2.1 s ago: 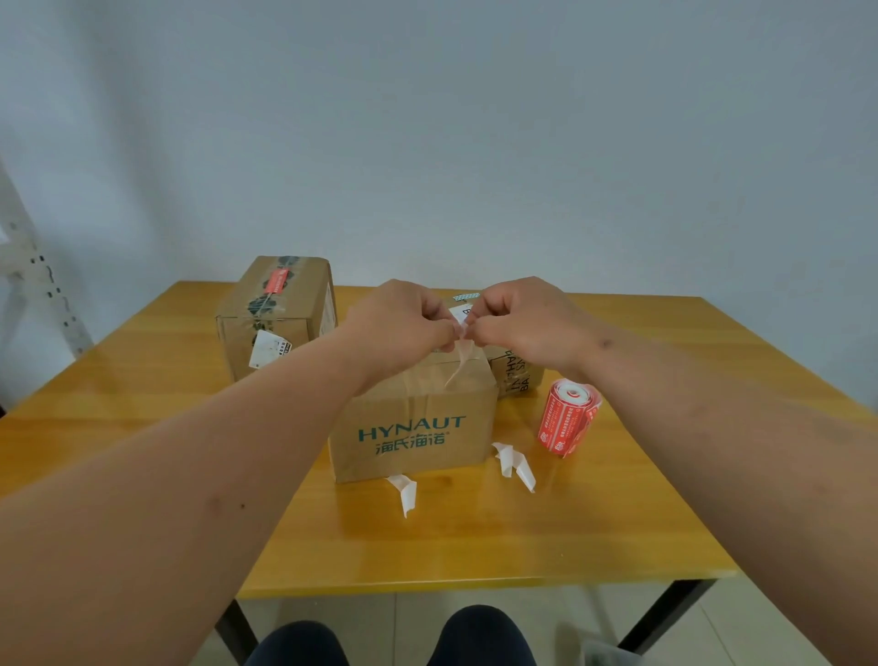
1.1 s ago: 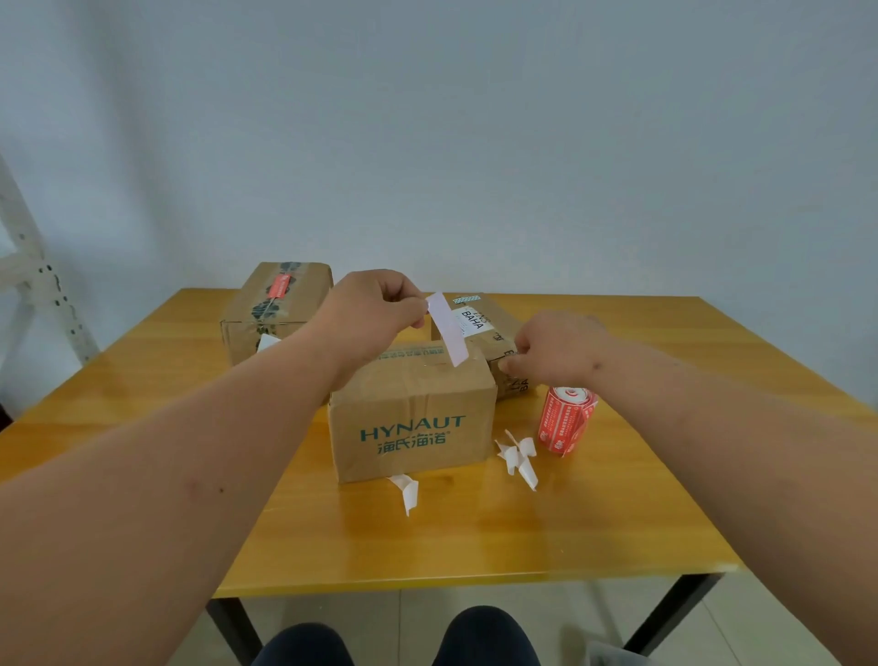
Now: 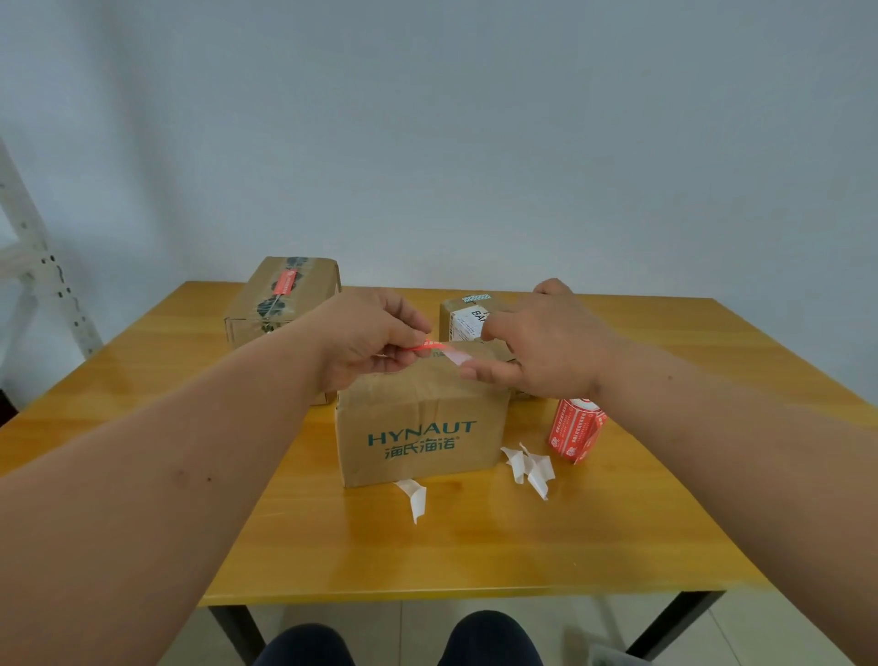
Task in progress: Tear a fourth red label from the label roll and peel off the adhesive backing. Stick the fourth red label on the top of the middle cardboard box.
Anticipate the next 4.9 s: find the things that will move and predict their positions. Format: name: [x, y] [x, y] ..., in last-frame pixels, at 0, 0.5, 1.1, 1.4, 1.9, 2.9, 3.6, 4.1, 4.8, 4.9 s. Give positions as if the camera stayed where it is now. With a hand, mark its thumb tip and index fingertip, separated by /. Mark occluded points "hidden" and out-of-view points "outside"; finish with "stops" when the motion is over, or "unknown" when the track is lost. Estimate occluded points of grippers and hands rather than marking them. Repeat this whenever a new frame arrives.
red adhesive label: [442, 350] [451, 341] [423, 337] [415, 332] [414, 353] [412, 367] stops
left hand: [418, 343]/[427, 335] [422, 336]/[430, 323] [396, 340]/[406, 334] [392, 335]/[403, 328] [385, 353]/[391, 349] [389, 363]/[388, 355] stops
right hand: [459, 361]/[494, 350] [453, 338]/[453, 337] [438, 326]/[434, 326] [438, 319]/[433, 321] [438, 334]/[431, 339] [428, 354]/[429, 340] [430, 356]/[427, 345] stops

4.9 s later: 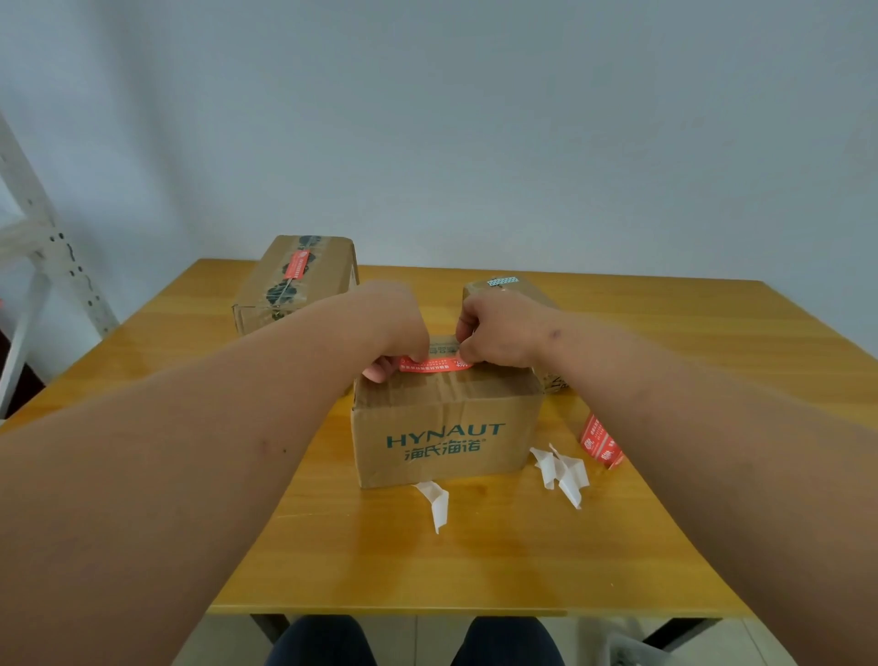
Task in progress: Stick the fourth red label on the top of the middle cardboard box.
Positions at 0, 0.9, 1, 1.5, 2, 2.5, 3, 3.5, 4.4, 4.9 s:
HYNAUT cardboard box: [446, 415] [446, 415] [446, 415] [446, 415] [446, 415] [446, 415] [432, 393] [455, 355] [389, 301] [389, 301]
INS BAHA cardboard box: [508, 287] [508, 287] [508, 287] [508, 287] [508, 287] [508, 287] [508, 287] [508, 287] [508, 287] [517, 324]
red adhesive label: [435, 363] [438, 363] [437, 363] [434, 366] [439, 365] [395, 275] stops
left hand: [414, 354]/[404, 352] [391, 347]/[391, 348] [406, 351]/[392, 351] [449, 353]/[393, 338] [422, 373]/[398, 351] [403, 350]/[400, 350] [406, 269]/[398, 288] [414, 296]/[406, 296] [358, 317]/[380, 322] [436, 310]/[461, 292]
right hand: [457, 351]/[453, 340] [476, 331]/[472, 329] [463, 342]/[472, 334] [440, 359]/[466, 337] [457, 363]/[464, 340] [480, 341]/[474, 333] [454, 346]/[461, 347] [469, 291]/[479, 326] [456, 308]/[452, 276] [488, 357]/[530, 306]

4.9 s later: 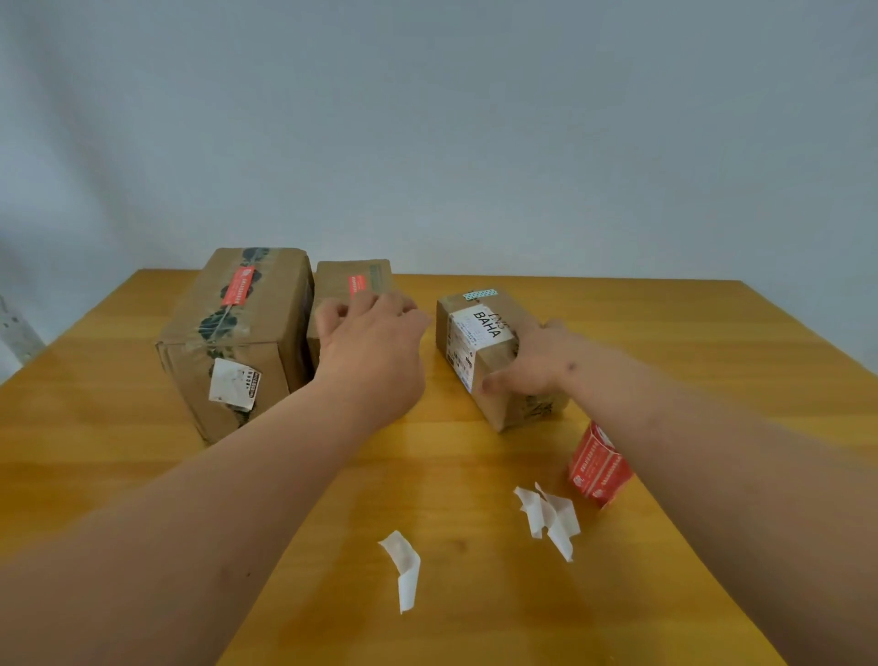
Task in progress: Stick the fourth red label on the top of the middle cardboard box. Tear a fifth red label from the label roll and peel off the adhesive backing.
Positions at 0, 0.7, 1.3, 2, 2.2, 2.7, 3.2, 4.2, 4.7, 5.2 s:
INS BAHA cardboard box: [497, 354] [421, 465] [436, 482] [442, 515] [449, 515] [477, 487] stops
roll of red labels: [601, 467] [601, 467] [601, 467] [601, 467] [601, 467] [601, 467] [616, 468] [625, 472] [618, 481] [614, 482]
left hand: [404, 338]/[433, 314] [449, 426]/[446, 370] [406, 425]/[421, 402] [424, 466]/[423, 406] [415, 468]/[414, 422] [480, 406]/[487, 390] [576, 448]/[583, 431] [609, 460]/[603, 475] [604, 440]/[599, 445] [594, 428]/[593, 445]
right hand: [465, 387]/[510, 323] [466, 394]/[437, 357] [447, 422]/[458, 399] [456, 447]/[449, 403] [462, 433]/[468, 412] [610, 406]/[575, 395] [635, 473]/[613, 432] [625, 470]/[623, 436] [608, 449]/[622, 458] [597, 435]/[593, 433]

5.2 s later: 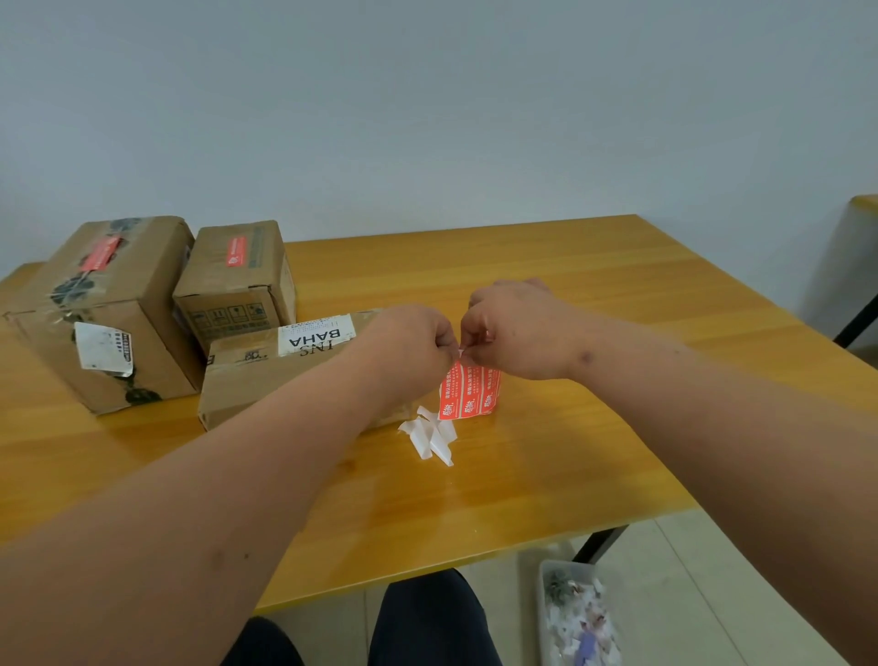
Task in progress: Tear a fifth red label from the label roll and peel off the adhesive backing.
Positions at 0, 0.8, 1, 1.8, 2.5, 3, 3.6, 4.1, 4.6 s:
red adhesive label: [449, 390] [444, 386] [443, 383] [442, 371] [441, 353] [441, 357] [440, 346] [446, 351] [446, 340]
left hand: [454, 341]/[454, 357] [450, 340]/[453, 352] [454, 340]/[453, 352] [454, 341]/[449, 352] [466, 335]/[452, 340] [455, 335]/[441, 349] [457, 341]/[451, 349] [462, 332]/[453, 345] [459, 317]/[455, 330]
right hand: [456, 346]/[458, 347] [454, 350]/[470, 353] [455, 346]/[470, 349] [456, 349]/[482, 349] [446, 344]/[466, 344] stops

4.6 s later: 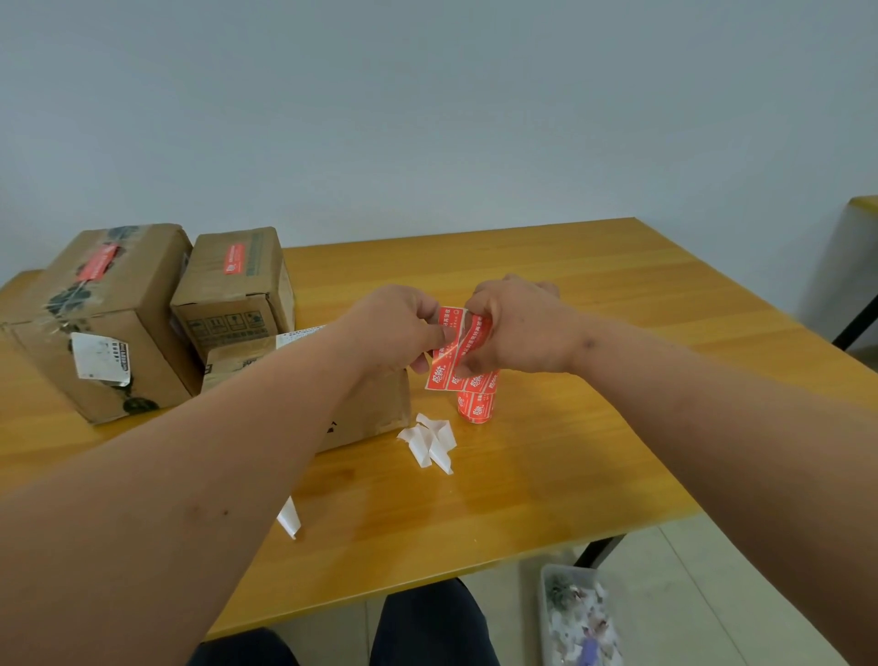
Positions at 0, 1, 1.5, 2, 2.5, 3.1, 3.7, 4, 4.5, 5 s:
red adhesive label: [444, 347] [445, 336] [451, 333] [442, 329] [432, 317] [420, 328] [343, 347] [327, 350] [330, 357] [325, 361]
left hand: [458, 325]/[453, 338] [458, 333]/[454, 339] [459, 339]/[448, 337] [442, 330]/[437, 331] [428, 321]/[427, 321] [416, 323]/[419, 338] [356, 303]/[356, 303] [328, 325]/[336, 318] [332, 328]/[337, 322] [326, 321]/[331, 330]
right hand: [447, 365]/[471, 349] [442, 368]/[456, 351] [444, 363]/[460, 353] [444, 362]/[456, 356] [447, 364]/[455, 353] [430, 289]/[448, 306] [354, 302]/[364, 316] [335, 310]/[338, 326] [330, 314]/[334, 330] [331, 319]/[334, 332]

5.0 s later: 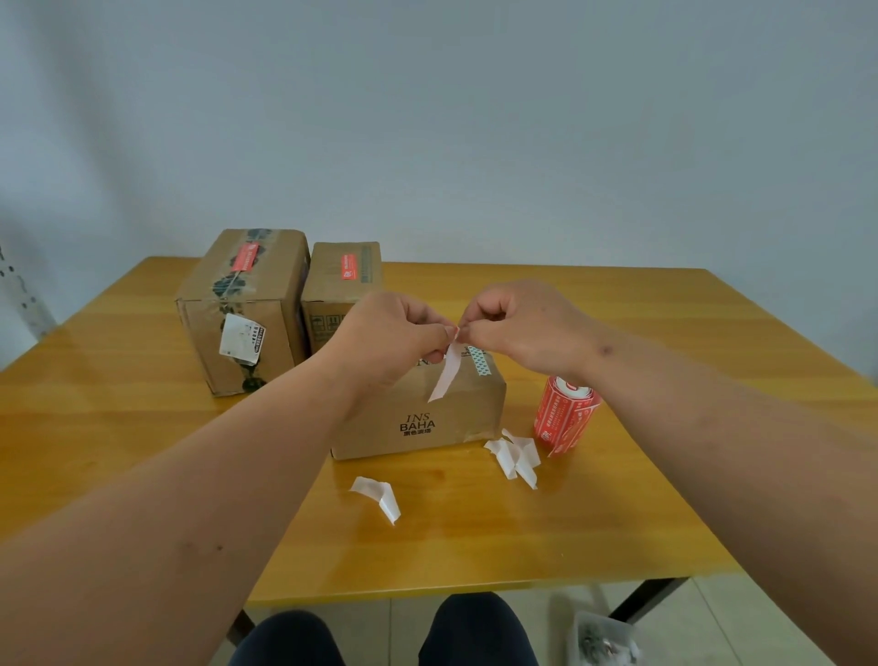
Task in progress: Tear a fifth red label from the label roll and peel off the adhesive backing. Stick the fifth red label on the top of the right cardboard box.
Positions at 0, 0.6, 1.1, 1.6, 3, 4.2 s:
red adhesive label: [447, 365] [459, 368] [424, 321] [442, 355] [447, 348] [415, 327]
white label backing strip: [446, 371] [469, 340] [532, 411] [538, 422] [533, 433] [533, 433]
left hand: [453, 330]/[455, 339] [437, 330]/[445, 340] [387, 297]/[401, 299] [412, 316]/[424, 320] [423, 341]/[425, 341] [402, 328]/[388, 328]
right hand: [458, 329]/[459, 341] [478, 341]/[480, 350] [538, 376]/[563, 384] [530, 385]/[547, 390] [465, 351]/[458, 337] [432, 313]/[433, 316]

